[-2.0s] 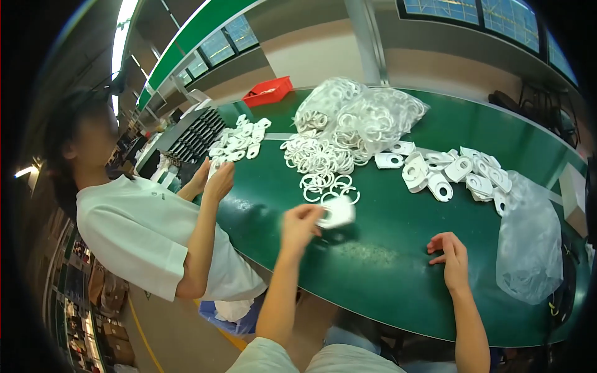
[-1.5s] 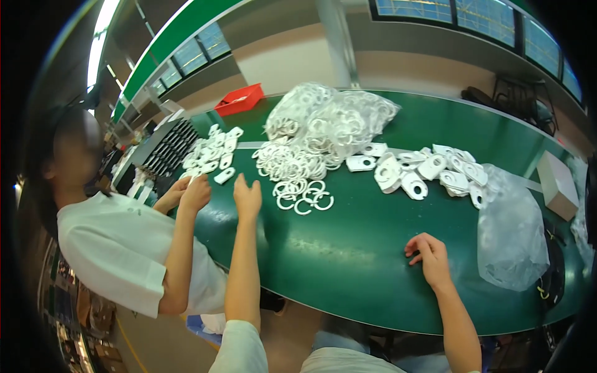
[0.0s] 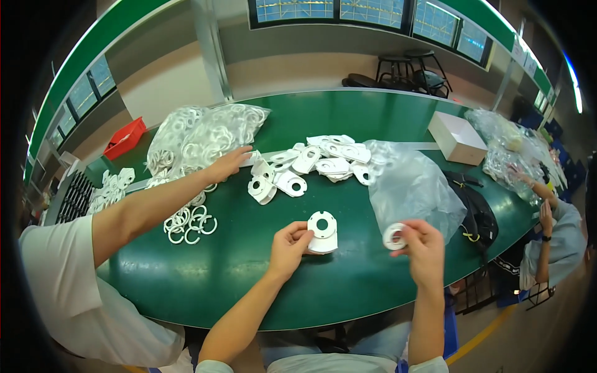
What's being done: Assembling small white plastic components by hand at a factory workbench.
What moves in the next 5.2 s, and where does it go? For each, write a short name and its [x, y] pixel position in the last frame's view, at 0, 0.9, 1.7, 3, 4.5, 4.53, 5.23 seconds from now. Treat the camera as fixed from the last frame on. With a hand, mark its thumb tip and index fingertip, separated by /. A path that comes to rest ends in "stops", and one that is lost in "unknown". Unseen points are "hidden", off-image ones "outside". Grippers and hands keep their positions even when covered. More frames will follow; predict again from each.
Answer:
white plastic housing: [322, 233] [313, 215] [310, 226] [316, 221] [317, 226] [317, 226] [319, 220]
white round plastic insert: [395, 236] [315, 232] hidden hidden [309, 229] [309, 229] [311, 224]
white C-shaped clip ring: [208, 225] [208, 225] [208, 225] [208, 225] [274, 207] [282, 207] [310, 224]
left hand: [314, 231]/[318, 226] [302, 231]/[307, 217] [292, 226]/[291, 217] [313, 250]/[315, 235] [259, 210]/[262, 209] [270, 211]/[272, 210] [305, 233]/[303, 230]
right hand: [407, 225]/[400, 223] [321, 219]/[316, 216] [321, 222]/[321, 213] [321, 228]/[326, 210] [321, 229]/[320, 217] [322, 228]/[321, 217] [322, 223]/[325, 212]

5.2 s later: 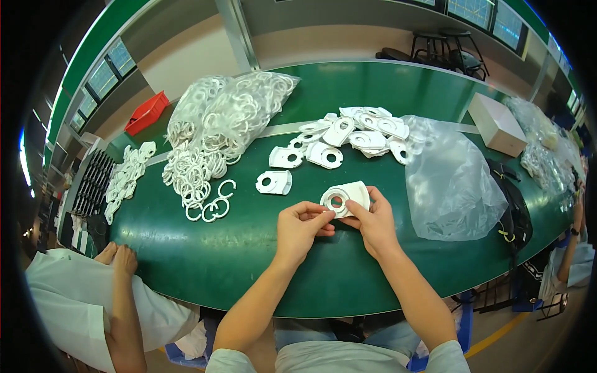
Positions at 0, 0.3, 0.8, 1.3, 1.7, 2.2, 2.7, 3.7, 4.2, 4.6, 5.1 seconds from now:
white plastic housing: [346, 199] [345, 202] [344, 203] [344, 203] [338, 221] [336, 223] [339, 218] [333, 232] [340, 223] [341, 216] [303, 206]
white round plastic insert: [337, 201] [335, 206] [333, 207] [333, 208] [325, 219] [337, 212] [340, 210] [337, 214] [336, 215] [336, 207] [293, 199]
left hand: [330, 212]/[327, 208] [328, 207]/[325, 197] [323, 203]/[325, 194] [321, 202]/[325, 195] [322, 210]/[326, 204] [328, 215]/[325, 197] [329, 220]/[327, 208] [324, 217]/[326, 210] [330, 226]/[331, 200] [329, 219]/[330, 198] [279, 213]/[281, 202]
right hand: [349, 201]/[352, 190] [349, 202]/[349, 191] [346, 204]/[346, 192] [346, 204]/[344, 190] [336, 225]/[334, 208] [332, 221]/[328, 216] [336, 217]/[333, 213] [335, 213]/[327, 225] [356, 193]/[334, 211] [343, 222]/[335, 205] [342, 218]/[330, 202]

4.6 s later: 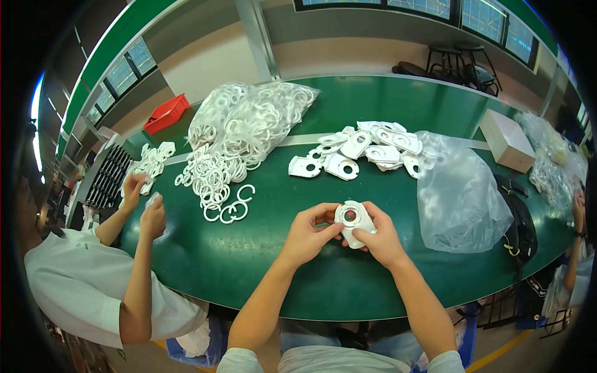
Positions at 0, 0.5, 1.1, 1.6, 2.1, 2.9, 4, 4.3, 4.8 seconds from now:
white plastic housing: [354, 224] [319, 213] hidden hidden hidden hidden hidden hidden hidden
white round plastic insert: [350, 215] [310, 206] hidden hidden hidden hidden hidden hidden hidden
white plastic housing: [304, 167] [304, 167] [304, 167] [302, 165] [364, 218] [360, 217] [349, 206] [353, 214] [354, 212]
white round plastic insert: hidden hidden hidden hidden hidden [461, 219] [350, 197] [353, 204] [352, 203]
left hand: [342, 227]/[345, 207] [295, 218]/[298, 208] [193, 212]/[188, 205] [303, 175]/[303, 162] [344, 208]/[348, 212] [353, 206]/[355, 209] [342, 200]/[345, 193] [337, 205]/[338, 205] [249, 182]/[248, 179]
right hand: [355, 230]/[349, 214] [355, 226]/[344, 210] [342, 231]/[336, 227] [455, 234]/[449, 228] [427, 174]/[424, 173] [459, 224]/[458, 211] [363, 209]/[363, 192] [362, 208]/[353, 206] [360, 207]/[351, 206]

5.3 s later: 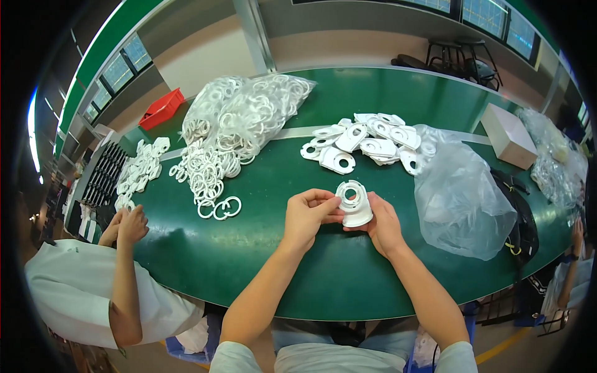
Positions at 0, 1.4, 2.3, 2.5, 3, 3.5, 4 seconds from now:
white plastic housing: [354, 204] [356, 212] [357, 215] [356, 216] [353, 227] [350, 230] [350, 234]
white round plastic insert: [351, 195] [353, 204] [355, 206] [353, 207] [350, 215] [345, 221] [347, 227]
white C-shaped clip ring: [349, 197] [351, 205] [354, 207] [352, 208] hidden hidden hidden
left hand: [337, 198]/[337, 196] [341, 207]/[343, 189] [340, 206]/[344, 198] [338, 207]/[342, 201] [340, 216]/[344, 204] [337, 221]/[341, 211] [342, 218]/[341, 216]
right hand: [372, 192]/[353, 195] [354, 215]/[351, 203] [358, 207]/[349, 206] [357, 207]/[348, 207] [355, 210]/[346, 221] [353, 215]/[346, 228] [354, 215]/[352, 231]

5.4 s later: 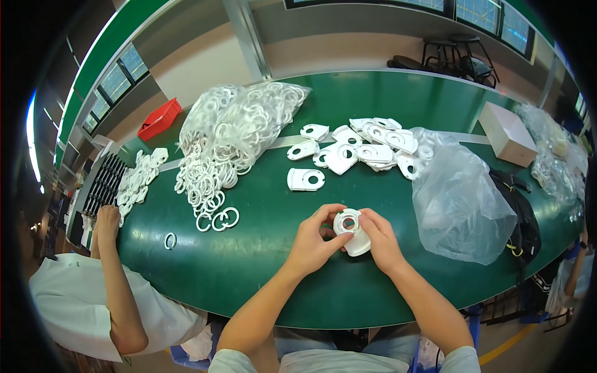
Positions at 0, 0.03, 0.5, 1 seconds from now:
white plastic housing: [353, 232] [353, 231] [345, 228] [159, 207]
left hand: [347, 233]/[344, 211] [349, 235]/[345, 210] [334, 228]/[335, 210] [161, 216]/[159, 214]
right hand: [361, 218]/[348, 218] [362, 217]/[350, 217] [349, 233]/[343, 216] [357, 218]/[343, 223]

